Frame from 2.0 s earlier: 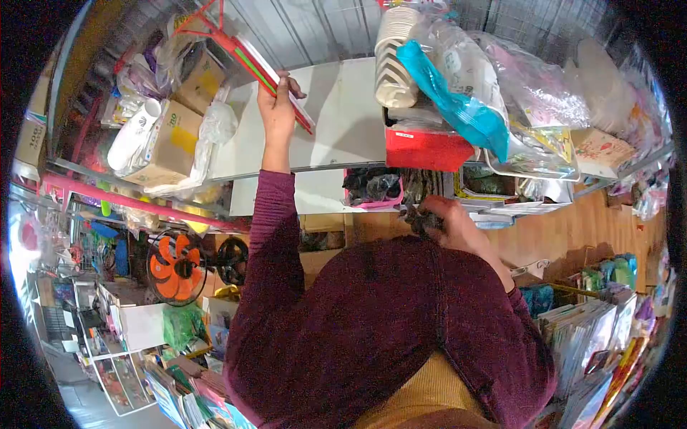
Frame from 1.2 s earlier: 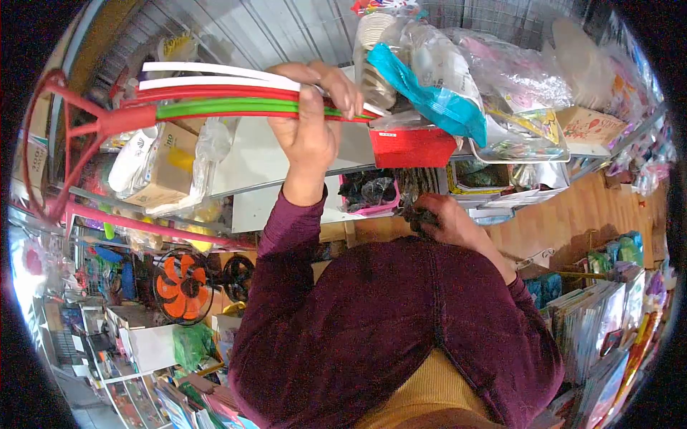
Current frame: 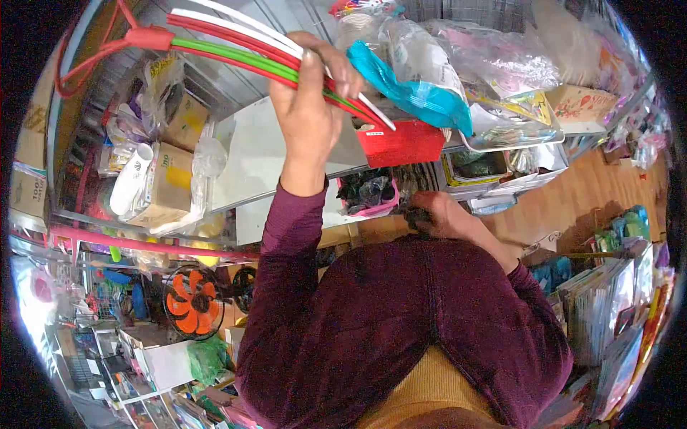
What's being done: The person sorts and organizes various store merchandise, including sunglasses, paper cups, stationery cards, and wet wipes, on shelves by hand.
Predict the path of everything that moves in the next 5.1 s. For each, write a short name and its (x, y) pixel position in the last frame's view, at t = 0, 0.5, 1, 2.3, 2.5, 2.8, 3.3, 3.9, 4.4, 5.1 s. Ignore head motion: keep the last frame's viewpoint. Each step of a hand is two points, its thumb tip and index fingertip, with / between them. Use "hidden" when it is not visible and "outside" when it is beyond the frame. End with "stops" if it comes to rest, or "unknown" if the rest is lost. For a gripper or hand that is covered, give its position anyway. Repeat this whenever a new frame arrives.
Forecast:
bundle of colored balloon sticks with red ring stand: (231, 51) (185, 73) (257, 49) (342, 100) (334, 106) (340, 53) (325, 106) (359, 59) (372, 62) (379, 99)
left hand: (315, 53)/(323, 44) (253, 56)/(262, 38) (336, 70)/(354, 61) (387, 111)/(368, 78) (404, 108)/(332, 31) (351, 18)/(348, 10) (329, 62)/(178, 4) (371, 25)/outside outside (319, 171)/(234, 63)

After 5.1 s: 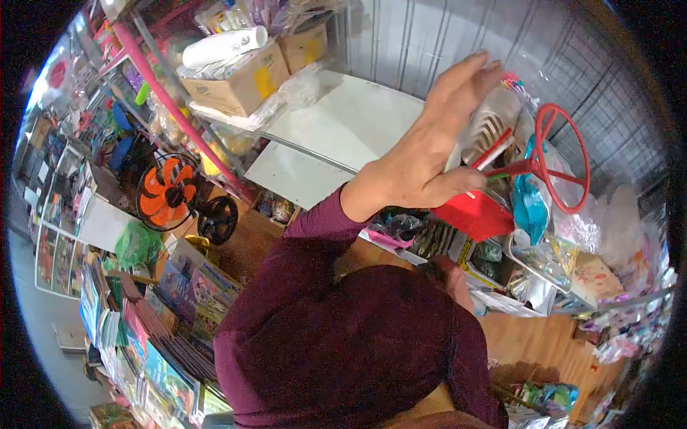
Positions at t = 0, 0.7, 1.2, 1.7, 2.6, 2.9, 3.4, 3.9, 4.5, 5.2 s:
dark gray cloth: (432, 272) (397, 218) (365, 170) (372, 122) (376, 143) (352, 140) (314, 127) (327, 168) (394, 146) (388, 150)
stack of white paper cups with cartoon print: (225, 47) (225, 47) (225, 47) (230, 45) (289, 107) (334, 114) (324, 144) (304, 166) (226, 188) (197, 177)
left hand: (489, 199)/(499, 80) (353, 118)/(344, 100) (239, 97)/(236, 83) (214, 58)/(213, 26) (257, 114)/(275, 108) (307, 101)/(333, 109) (311, 108)/(338, 112) (288, 127)/(307, 131) (203, 167)/(222, 162) (178, 171)/(193, 160)
right hand: (429, 274)/(431, 263) (413, 253)/(414, 245) (396, 169)/(403, 157) (386, 126)/(394, 108) (374, 156)/(391, 146) (326, 160)/(347, 136) (308, 135)/(319, 112) (341, 155)/(352, 140) (392, 135)/(414, 122) (270, 170)/(267, 164)

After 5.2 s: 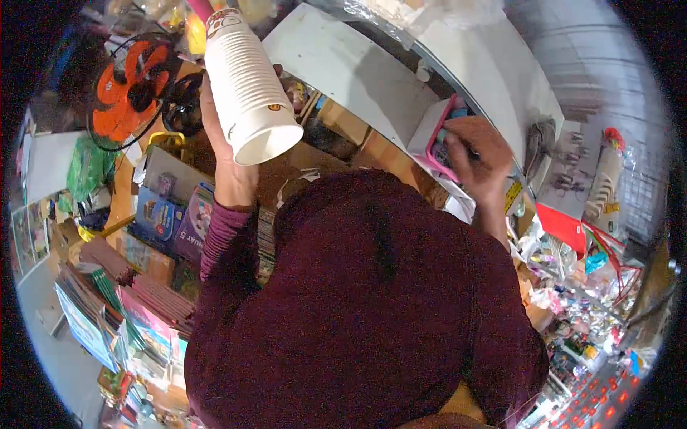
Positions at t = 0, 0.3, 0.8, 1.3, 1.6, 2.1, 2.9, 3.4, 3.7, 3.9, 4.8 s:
stack of white paper cups with cartoon print: (249, 88) (236, 128) (279, 181) (270, 202) (256, 209) (210, 229) (326, 185) (333, 190) (335, 195) stops
left hand: (206, 79)/(248, 53) (196, 132)/(220, 102) (247, 193)/(258, 162) (241, 222)/(241, 190) (232, 229)/(233, 197) (197, 247)/(196, 217) (315, 191)/(326, 178) (322, 196)/(333, 187) (324, 204)/(336, 194) (323, 201)/(336, 189) (325, 205)/(337, 195)
right hand: (454, 135)/(456, 127) (407, 133)/(407, 128) (404, 146)/(404, 141) (403, 152)/(403, 146) (383, 151)/(383, 146) (337, 142)/(337, 136) (357, 105)/(359, 103) (427, 82)/(422, 72) (419, 71)/(425, 70) stops

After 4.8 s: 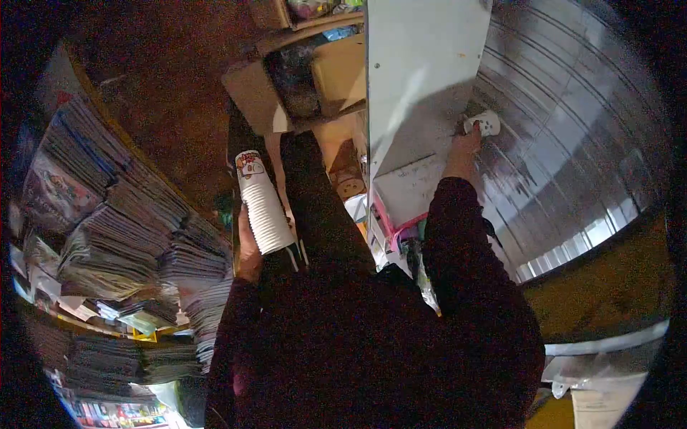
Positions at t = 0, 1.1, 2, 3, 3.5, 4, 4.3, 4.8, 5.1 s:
stack of white paper cups with cartoon print: (263, 204) (124, 235) hidden outside (486, 422) (428, 407) (398, 395) (417, 401) (457, 414)
stack of chevron-striped paper cups: (489, 364) (489, 364) (489, 364) (489, 364) (489, 364) (489, 364) (489, 343) (506, 361) (550, 400)
left hand: (241, 204)/(264, 195) (69, 246)/(75, 187) unknown
right hand: (477, 123)/(477, 120) (164, 345)/(118, 408) unknown

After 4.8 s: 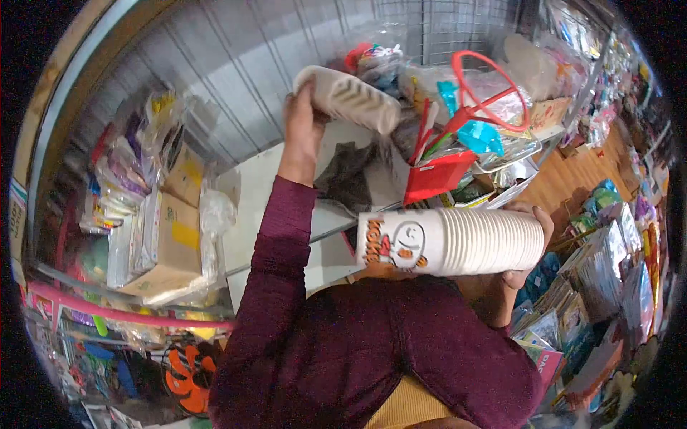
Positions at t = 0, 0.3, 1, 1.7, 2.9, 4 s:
stack of white paper cups with cartoon print: (451, 242) (361, 210) (261, 201) (267, 184) (351, 119) (400, 94)
stack of chevron-striped paper cups: (347, 100) (206, 147) (151, 183) (228, 138) (295, 42) (401, 31)
left hand: (309, 81)/(313, 79) (165, 154)/(175, 134) (119, 178)/(102, 189) (243, 151)/(198, 126) (321, 84)/(322, 76) (387, 63)/(371, 59)
right hand: (504, 277)/(538, 204) (395, 234)/(409, 156) (257, 199)/(251, 135) (271, 210)/(285, 151) (369, 211)/(403, 163) (371, 218)/(384, 188)

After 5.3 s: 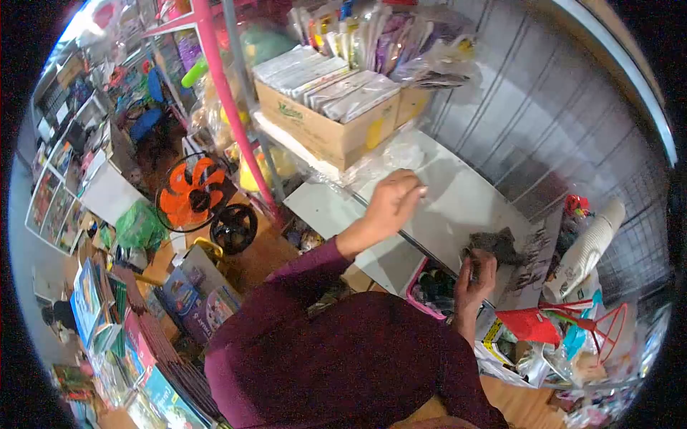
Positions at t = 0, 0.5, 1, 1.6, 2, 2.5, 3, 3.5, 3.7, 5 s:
Merino cardboard box of white packets: (325, 107) (325, 107) (325, 107) (324, 111) (331, 113) (332, 108) (384, 145) (441, 195) (459, 202) (427, 186)
left hand: (419, 191)/(418, 193) (266, 138)/(272, 142) (238, 115)/(239, 108) (251, 82)/(251, 77) (264, 74)/(272, 77) (263, 77)/(275, 79) (247, 111)/(276, 96) (353, 226)/(367, 185) (376, 247)/(383, 195) (394, 226)/(374, 156)
right hand: (471, 260)/(475, 253) (451, 231)/(457, 222) (425, 220)/(431, 209) (363, 140)/(379, 129) (352, 121)/(378, 120) (370, 126)/(383, 130) (493, 211)/(485, 193) (552, 249)/(544, 234) (559, 228)/(552, 213) (505, 176)/(492, 173)

